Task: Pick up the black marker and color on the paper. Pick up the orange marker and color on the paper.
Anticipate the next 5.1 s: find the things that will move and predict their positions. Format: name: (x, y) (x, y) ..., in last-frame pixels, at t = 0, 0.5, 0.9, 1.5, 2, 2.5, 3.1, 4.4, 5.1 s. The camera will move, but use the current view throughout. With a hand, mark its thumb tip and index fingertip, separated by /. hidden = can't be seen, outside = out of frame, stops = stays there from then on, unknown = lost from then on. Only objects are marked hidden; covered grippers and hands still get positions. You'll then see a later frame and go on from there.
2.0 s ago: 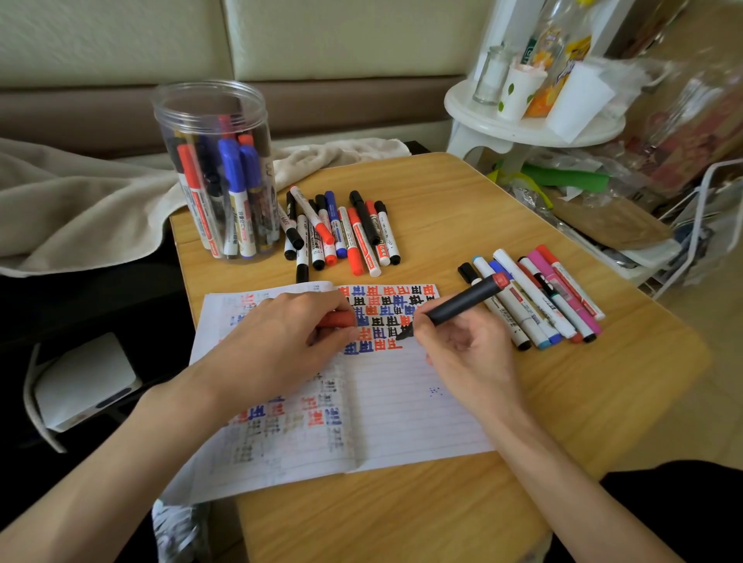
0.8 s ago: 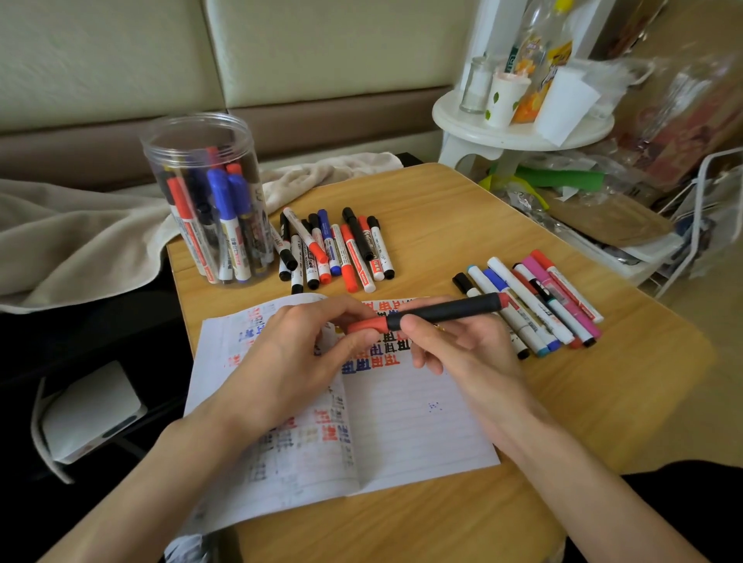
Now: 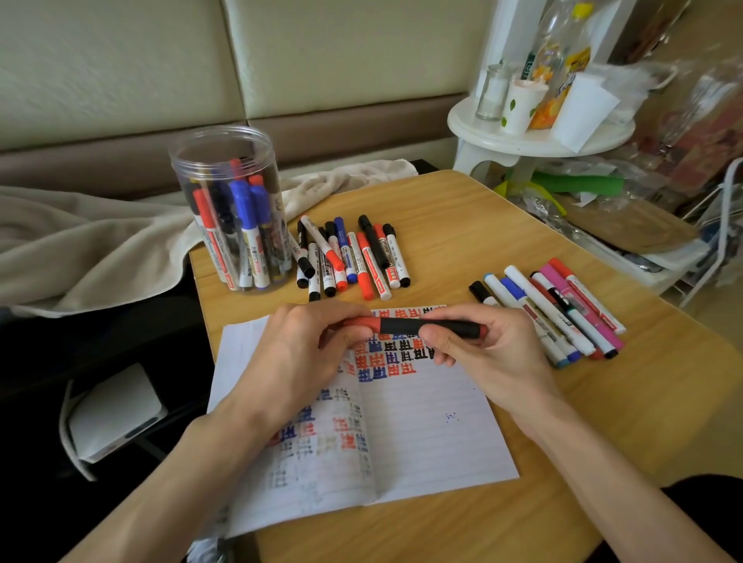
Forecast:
black marker with orange-red cap: (416, 326) (353, 268) (173, 26) (214, 149) (216, 152) (218, 153) (214, 200) hidden hidden
white marker with orange-red cap: (323, 243) (323, 243) (323, 243) (323, 243) (323, 243) (323, 243) (323, 243) (319, 239) (345, 237)
left hand: (367, 325)/(379, 314) (336, 254)/(338, 245) outside (198, 116)/(192, 89) (268, 188)/(202, 89) (267, 196)/(203, 96) (267, 209)/(218, 159) (312, 296)/(315, 276) (375, 286)/(383, 302)
right hand: (427, 334)/(423, 316) (380, 314)/(378, 285) (374, 286)/(376, 259) (379, 285)/(378, 261) (378, 290)/(376, 269) (376, 297)/(374, 278) (377, 296)/(375, 278) (323, 260)/(343, 252) (382, 315)/(378, 296)

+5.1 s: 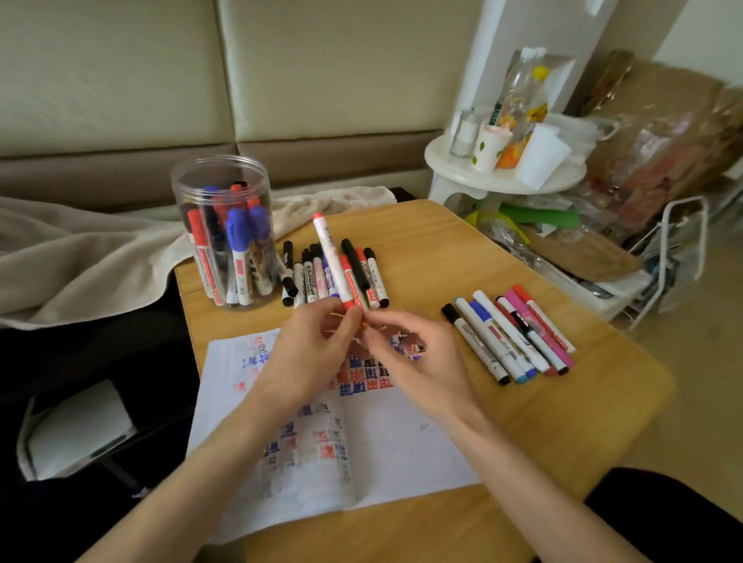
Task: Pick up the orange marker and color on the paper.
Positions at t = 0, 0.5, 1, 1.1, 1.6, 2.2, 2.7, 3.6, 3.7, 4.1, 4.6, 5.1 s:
white marker with orange-red cap: (333, 261) (450, 331) (449, 340) (450, 338) (446, 337) (454, 335) (448, 336) (499, 309) (468, 324) (456, 340) (447, 346) (445, 348)
left hand: (360, 307)/(366, 322) (394, 347)/(390, 372) (390, 356)/(381, 390) (391, 355)/(382, 389) (397, 356)/(400, 365) (401, 348)/(410, 362) (397, 348)/(400, 374) (347, 322)/(355, 333) (371, 345)/(376, 348) (370, 356)/(369, 351) stops
right hand: (365, 333)/(362, 316) (420, 328)/(408, 348) (419, 343)/(404, 348) (422, 344)/(406, 346) (421, 338)/(410, 339) (420, 336)/(409, 336) (416, 343)/(407, 336) (474, 307)/(463, 307) (442, 326)/(434, 329) (423, 347)/(421, 350) (415, 352)/(415, 360) (412, 355)/(413, 360)

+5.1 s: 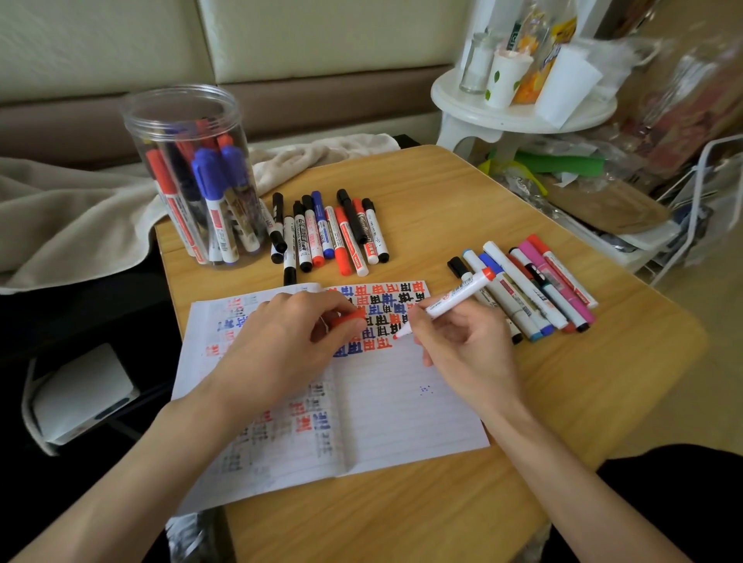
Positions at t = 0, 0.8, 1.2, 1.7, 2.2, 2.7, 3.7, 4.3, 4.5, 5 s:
white marker with orange-red cap: (447, 302) (446, 304) (453, 303) (452, 302) (451, 302) (446, 306) (459, 300) (458, 302) (467, 298) (451, 297)
right hand: (412, 312)/(412, 317) (410, 317)/(410, 319) (415, 314)/(414, 318) (414, 317)/(417, 322) (415, 313)/(414, 316) (408, 319)/(408, 321) (420, 312)/(419, 317) (419, 316)/(418, 322) (429, 306)/(429, 296) (416, 310)/(418, 301)

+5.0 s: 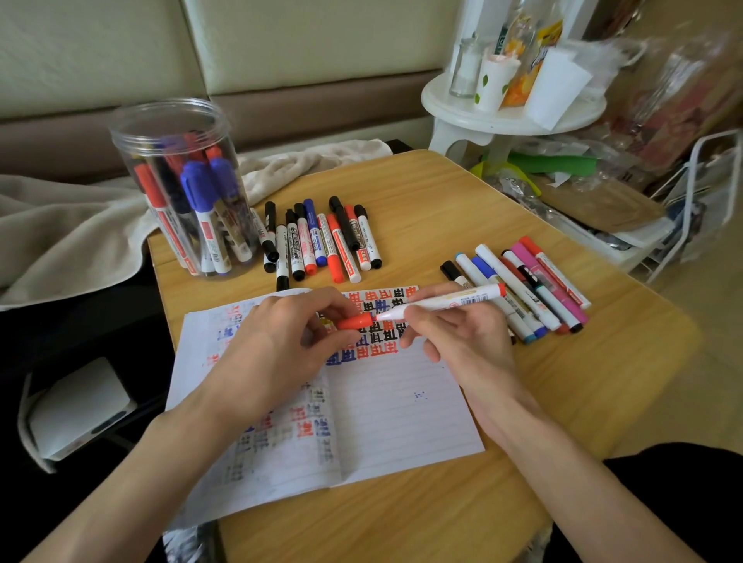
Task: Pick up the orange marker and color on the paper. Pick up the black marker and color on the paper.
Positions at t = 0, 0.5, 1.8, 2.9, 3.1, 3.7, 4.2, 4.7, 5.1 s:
white marker with orange-red cap: (442, 302) (400, 311) (123, 12) (177, 211) (189, 216) (202, 221) stops
white marker with black cap: (262, 234) (262, 234) (262, 234) (262, 234) (262, 234) (262, 234) (262, 234) (270, 234) (293, 223)
left hand: (357, 336)/(359, 317) (351, 320)/(357, 305) outside (210, 190)/(163, 159) (211, 197)/(167, 163) (296, 236)/(286, 207) (269, 270)/(273, 259) (244, 260)/(251, 253) (331, 258)/(342, 278)
right hand: (408, 316)/(410, 307) (413, 317)/(405, 303) (312, 271)/(313, 226) (329, 267)/(325, 236) (332, 267)/(327, 238) (366, 263)/(368, 238) (289, 260)/(309, 236) (265, 245)/(287, 250) (336, 300)/(342, 276)

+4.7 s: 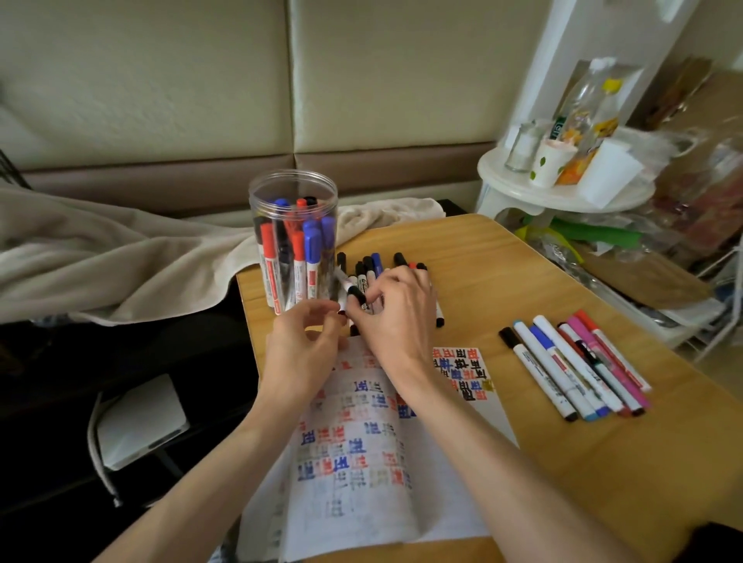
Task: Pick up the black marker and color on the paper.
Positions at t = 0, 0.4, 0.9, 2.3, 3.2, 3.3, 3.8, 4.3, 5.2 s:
white marker with black cap: (349, 287) (383, 285) (535, 360) (531, 374) (531, 376) (527, 377) (529, 376) (538, 374) (528, 376)
left hand: (332, 310)/(336, 304) (414, 320)/(420, 338) (455, 372)/(448, 396) (430, 403)/(430, 384) stops
right hand: (346, 297)/(364, 302) (415, 359)/(420, 336) (507, 347)/(491, 373) (484, 380)/(485, 386) (484, 382)/(485, 388) (483, 384)/(481, 388) (482, 385)/(481, 388) (490, 384)/(490, 388) (480, 384)/(480, 384)

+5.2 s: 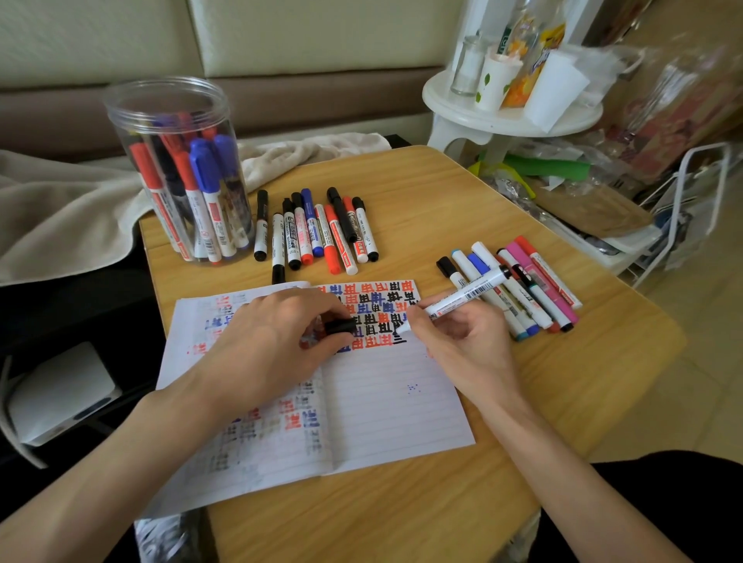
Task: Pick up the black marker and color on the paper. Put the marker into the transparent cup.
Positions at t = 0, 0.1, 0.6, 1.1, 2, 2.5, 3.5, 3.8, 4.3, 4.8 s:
white marker with black cap: (454, 298) (453, 300) (459, 297) (463, 297) (469, 293) (429, 301) (383, 298) (366, 280) (180, 6) (102, 15)
left hand: (353, 335)/(353, 318) (354, 335)/(353, 318) (353, 335)/(355, 316) (354, 334)/(353, 316) (358, 331)/(363, 307) (374, 330)/(371, 307) (335, 295)/(345, 282) (324, 268)/(333, 258) outside outside
right hand: (409, 313)/(409, 313) (409, 313)/(410, 315) (414, 311)/(412, 315) (419, 311)/(417, 315) (422, 305)/(423, 299) (394, 317)/(403, 303) (399, 309)/(395, 285) (386, 293)/(380, 269) (317, 195)/(320, 170) (234, 174)/(245, 137)

